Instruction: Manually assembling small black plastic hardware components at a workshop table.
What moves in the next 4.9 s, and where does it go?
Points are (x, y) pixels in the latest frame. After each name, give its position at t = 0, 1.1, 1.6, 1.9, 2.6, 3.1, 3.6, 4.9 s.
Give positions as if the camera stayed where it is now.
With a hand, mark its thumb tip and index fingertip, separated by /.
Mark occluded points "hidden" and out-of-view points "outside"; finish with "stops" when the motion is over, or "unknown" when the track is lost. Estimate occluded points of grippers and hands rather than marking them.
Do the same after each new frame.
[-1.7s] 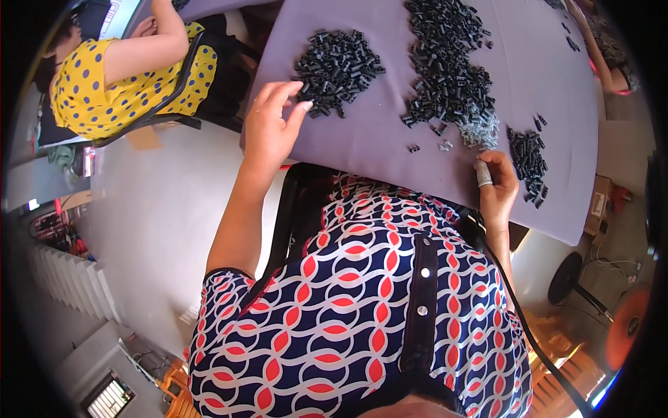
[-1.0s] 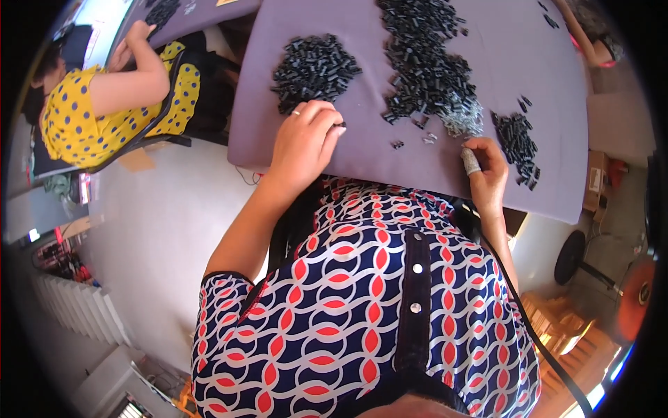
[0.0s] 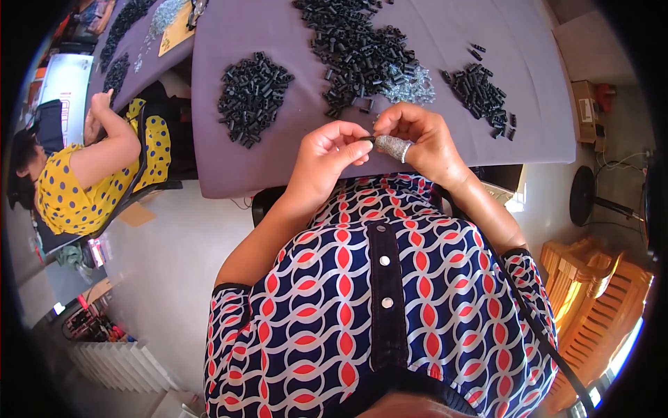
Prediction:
black plastic tube piece: (367, 139) (328, 138) (355, 138) (365, 141) (364, 134) (365, 129) (371, 143) hidden
left hand: (363, 142)/(365, 135) (319, 143)/(326, 136) (347, 142)/(352, 136) (358, 145)/(363, 139) (355, 138)/(361, 136) (360, 135)/(363, 128) (362, 138)/(379, 138) (275, 124)/(272, 114)
right hand: (378, 142)/(378, 131) (362, 137)/(347, 126) (373, 132)/(368, 125) (379, 141)/(373, 129) (379, 143)/(362, 108) (370, 145)/(348, 106) (365, 156)/(347, 119) (413, 120)/(401, 101)

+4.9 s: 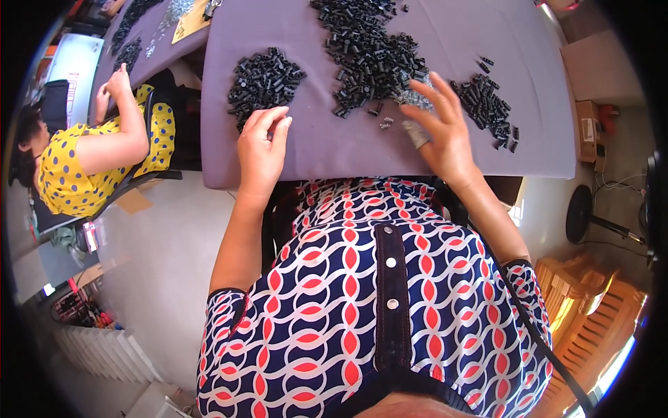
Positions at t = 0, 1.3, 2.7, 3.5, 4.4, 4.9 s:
left hand: (284, 119)/(283, 109) (261, 135)/(260, 127) (262, 137)/(259, 128) unknown
right hand: (420, 126)/(409, 107) (429, 151)/(408, 131) (405, 147)/(385, 131) (399, 154)/(387, 135) (409, 140)/(391, 133) (407, 142)/(393, 136)

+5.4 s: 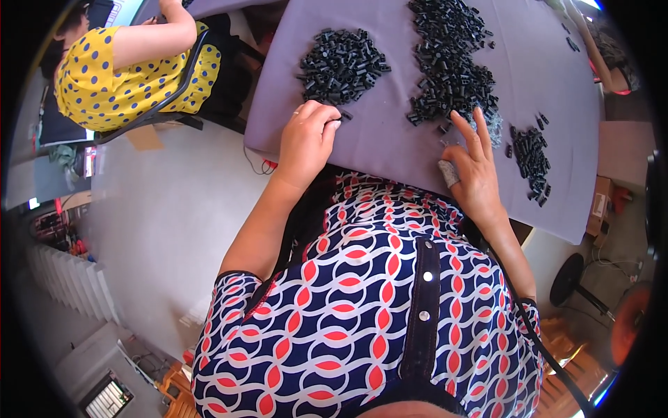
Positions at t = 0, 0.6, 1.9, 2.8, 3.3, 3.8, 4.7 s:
black plastic tube piece: (339, 118) (351, 117) (415, 147) (411, 180) (359, 148) (388, 142) (422, 164)
short black plastic cap: hidden (366, 128) (366, 128) (366, 128) (367, 129) (396, 143) (427, 163)
small metal spring: hidden (443, 160) (429, 154) (415, 181) hidden hidden hidden
left hand: (336, 123)/(336, 117) (344, 122)/(348, 114) (409, 141)/(412, 134) (405, 174)/(409, 167) (348, 146)/(355, 145) (380, 139)/(383, 140) (422, 165)/(423, 162)
right hand: (461, 169)/(452, 158) (448, 168)/(449, 160) (436, 162)/(433, 150) (419, 186)/(418, 179) (379, 136)/(374, 126) (403, 148)/(396, 138) (437, 169)/(435, 163)

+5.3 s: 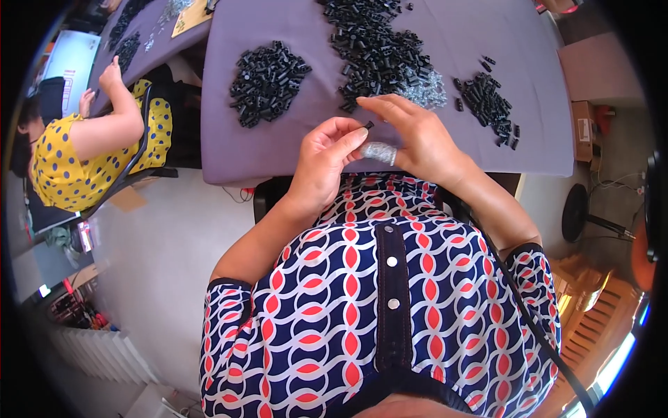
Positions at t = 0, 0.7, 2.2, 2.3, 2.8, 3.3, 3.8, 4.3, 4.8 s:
black plastic tube piece: (366, 127) (377, 142) (383, 149) (382, 149) (400, 161) (432, 169) (462, 177) hidden hidden
short black plastic cap: (371, 124) (380, 134) (387, 140) (386, 140) (404, 152) (435, 160) (467, 168) hidden hidden
left hand: (360, 130)/(363, 128) (369, 137)/(384, 136) (374, 140)/(393, 145) (372, 139)/(391, 144) (386, 145)/(406, 158) (384, 156)/(400, 158) (304, 120)/(310, 118) (317, 121)/(321, 120) (318, 125)/(321, 122)
right hand: (380, 147)/(364, 102) (376, 156)/(367, 126) (387, 161)/(369, 125) (385, 162)/(370, 126) (387, 175)/(385, 133) (412, 177)/(410, 142) (439, 191)/(443, 145) (489, 116)/(495, 87) (468, 113)/(454, 86)

